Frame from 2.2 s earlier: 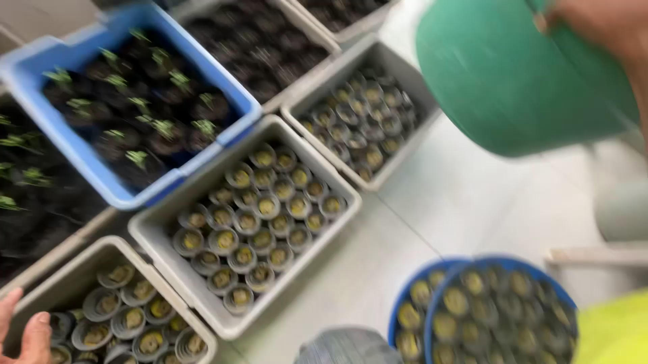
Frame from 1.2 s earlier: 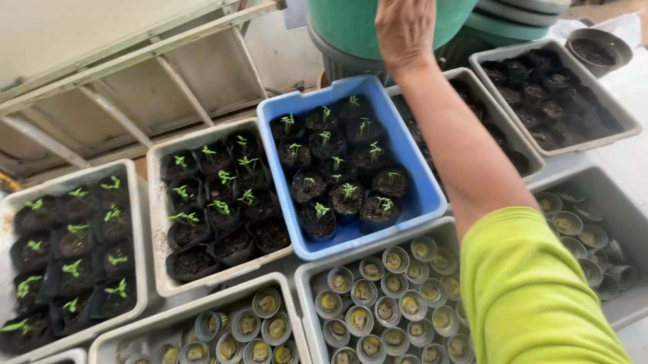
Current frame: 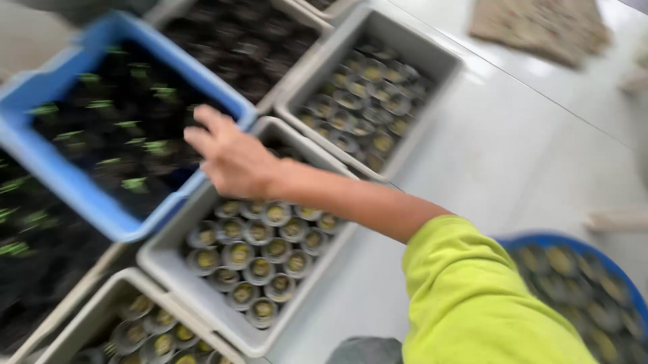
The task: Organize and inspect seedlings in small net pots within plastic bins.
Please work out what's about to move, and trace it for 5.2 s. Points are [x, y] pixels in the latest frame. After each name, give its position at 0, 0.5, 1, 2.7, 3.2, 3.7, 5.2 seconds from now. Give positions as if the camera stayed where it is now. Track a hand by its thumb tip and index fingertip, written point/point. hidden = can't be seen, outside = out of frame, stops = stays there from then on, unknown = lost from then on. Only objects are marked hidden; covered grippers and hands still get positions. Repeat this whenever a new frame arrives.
black net pot with brown plug: hidden hidden hidden [286, 194] hidden hidden [278, 182]
right hand: [211, 158]/[192, 126] outside [353, 313]/[355, 302] [314, 190]/[312, 189] [231, 305]/[231, 302] [260, 173]/[263, 171] [302, 192]/[290, 190]

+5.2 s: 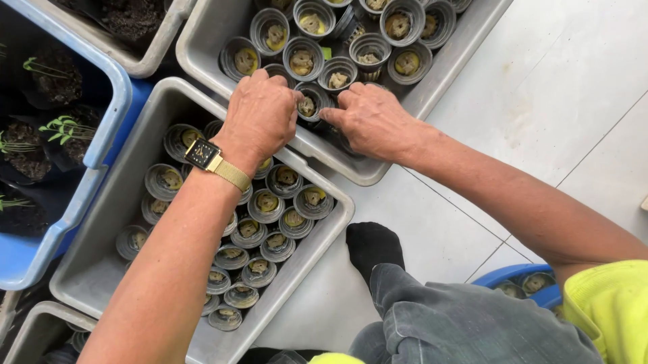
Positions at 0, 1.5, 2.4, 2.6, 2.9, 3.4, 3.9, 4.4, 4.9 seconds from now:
black net pot with brown plug: [309, 103] [284, 102] [289, 99] [284, 101] [275, 103] [256, 107] stops
left hand: [291, 107]/[301, 101] [291, 103]/[277, 99] [306, 118]/[293, 100] [306, 115]/[297, 101] [311, 117]/[308, 113] [312, 118]/[315, 119] [312, 121]/[315, 121] [312, 130]/[317, 129] [314, 136]/[320, 133]
right hand: [345, 121]/[323, 111] [339, 114]/[347, 115] [351, 105]/[355, 97] [352, 101]/[355, 98] [361, 91]/[355, 96] [356, 113]/[358, 114] [355, 109]/[356, 111] [361, 107]/[359, 108] [366, 103]/[365, 101]

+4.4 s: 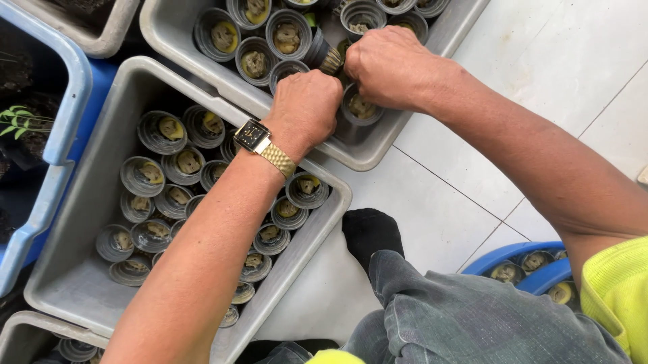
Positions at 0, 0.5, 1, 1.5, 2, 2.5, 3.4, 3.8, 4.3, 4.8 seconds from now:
black net pot with pale plug: [323, 55] [323, 55] [323, 55] [323, 55] [334, 51] [335, 48] [336, 48] [327, 56] stops
black net pot with yellow sponge: hidden hidden hidden hidden hidden hidden hidden hidden [381, 63] [378, 77]
black net pot with grey plug: [362, 18] [362, 18] [362, 18] [373, 20] [371, 26] stops
left hand: [318, 106]/[323, 105] [322, 112]/[327, 110] [325, 119]/[328, 116] [373, 139]/[352, 109] [381, 136]/[359, 121] [373, 131]/[355, 121] [333, 100]/[338, 59] [369, 125]/[361, 83] [376, 144]/[362, 124] [373, 132]/[370, 103]
right hand: [372, 81]/[370, 82] [377, 76]/[376, 74] [383, 72]/[373, 67] [381, 41]/[372, 39] [347, 49]/[351, 46] [348, 73]/[350, 71] [377, 70]/[389, 64] [371, 72]/[386, 67] [399, 44]/[401, 50] [394, 54]/[396, 60]

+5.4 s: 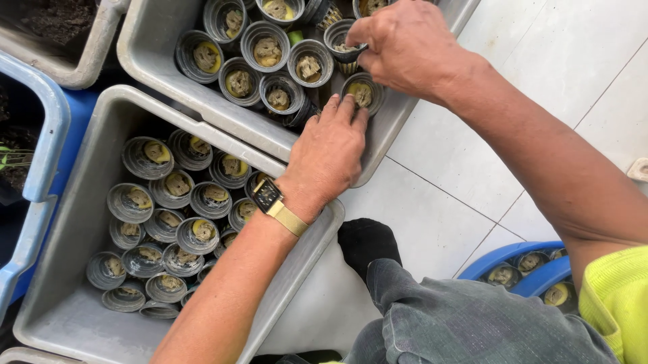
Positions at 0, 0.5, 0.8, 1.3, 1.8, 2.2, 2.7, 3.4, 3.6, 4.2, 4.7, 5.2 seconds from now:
black net pot with brown plug: [281, 94] [281, 94] [281, 94] [304, 120] [299, 113] [292, 94] [288, 92] [291, 81] [287, 82] hidden hidden [258, 97]
black net pot with yellow sponge: [361, 93] [361, 93] [361, 93] [361, 93] [361, 93] hidden hidden hidden hidden hidden [340, 95] [332, 92]
left hand: [346, 141]/[357, 102] [328, 130]/[357, 108] [328, 125]/[355, 102] [298, 106]/[312, 105] [271, 111]/[273, 109] [276, 109]/[275, 105] [277, 100]/[271, 102] [275, 99]/[276, 96] [275, 91]/[279, 89] [286, 101]/[288, 91] [291, 106]/[294, 89] [313, 112]/[316, 107]
right hand: [366, 49]/[362, 43] [364, 108]/[359, 104] [346, 136]/[358, 130] [365, 122]/[368, 122] [371, 110]/[372, 108] [322, 110]/[316, 102] [321, 122]/[324, 113] [331, 120]/[330, 116] [336, 116]/[338, 115] [336, 128]/[343, 126] [352, 114]/[360, 105] [360, 102]/[361, 104]

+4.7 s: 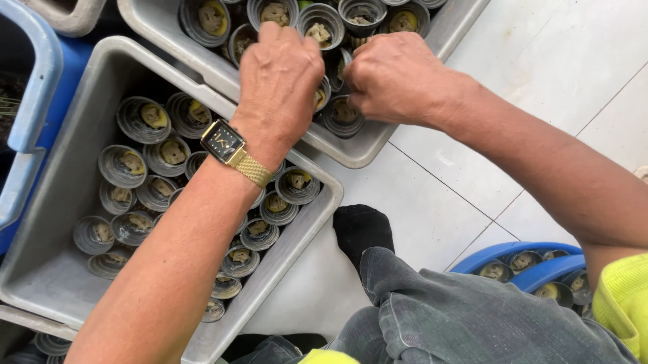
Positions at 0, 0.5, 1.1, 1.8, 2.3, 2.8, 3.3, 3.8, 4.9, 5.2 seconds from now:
black net pot with pale plug: [320, 27] [320, 27] [320, 27] [320, 27] [320, 27] [320, 27] [303, 42] [305, 55] [314, 36] [314, 36]
black net pot with yellow sponge: [344, 69] [336, 68] [331, 70] [339, 70] [346, 83] [347, 85] hidden hidden [351, 61] [351, 61]
black net pot with grey plug: [361, 12] [361, 12] [361, 12] [361, 12] [361, 12] [361, 12] [361, 12] [361, 12] [346, 16] [350, 9]
left hand: [294, 84]/[298, 66] [316, 92]/[320, 87] [321, 103]/[322, 93] [323, 103]/[312, 102] [325, 103]/[322, 92] [328, 115]/[338, 100] [340, 129]/[335, 108] [315, 97]/[312, 85] [331, 100]/[322, 84] [330, 99]/[322, 88]
right hand: [356, 95]/[364, 86] [365, 85]/[365, 87] [352, 87]/[358, 93] [359, 61]/[362, 63] [371, 65]/[362, 68] [376, 69]/[367, 75] [340, 74]/[331, 60] [341, 82]/[340, 78] [362, 40]/[361, 36] [363, 32]/[363, 33]

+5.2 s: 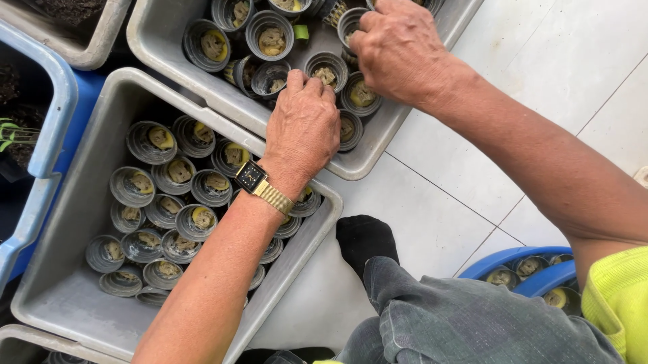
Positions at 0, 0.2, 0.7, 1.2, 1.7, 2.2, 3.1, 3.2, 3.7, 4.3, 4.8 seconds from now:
black net pot with grey plug: [355, 29] [357, 31] [361, 40] [371, 47] [367, 46] [364, 43] [356, 37] stops
black slotted net pot with yellow sponge: [332, 10] [332, 10] [332, 10] outside outside [328, 5] [307, 21] stops
black net pot with yellow sponge: hidden hidden outside outside outside outside [399, 25] [397, 27] [398, 24] [399, 21] [397, 31]
left hand: [333, 112]/[324, 101] [328, 110]/[322, 97] [333, 104]/[351, 45] [339, 101]/[363, 54] [341, 101]/[361, 51] [345, 108]/[355, 78] [345, 92]/[342, 43] [346, 92]/[346, 41] [337, 96]/[350, 46] [338, 96]/[350, 45] [347, 96]/[369, 39]
right hand: [365, 46]/[364, 47] [372, 50]/[370, 49] [385, 67]/[382, 63] outside outside [343, 35]/[339, 28] [406, 12]/[396, 16] [398, 28]/[393, 29] [401, 31]/[407, 24] [407, 16]/outside [414, 15]/[415, 5]

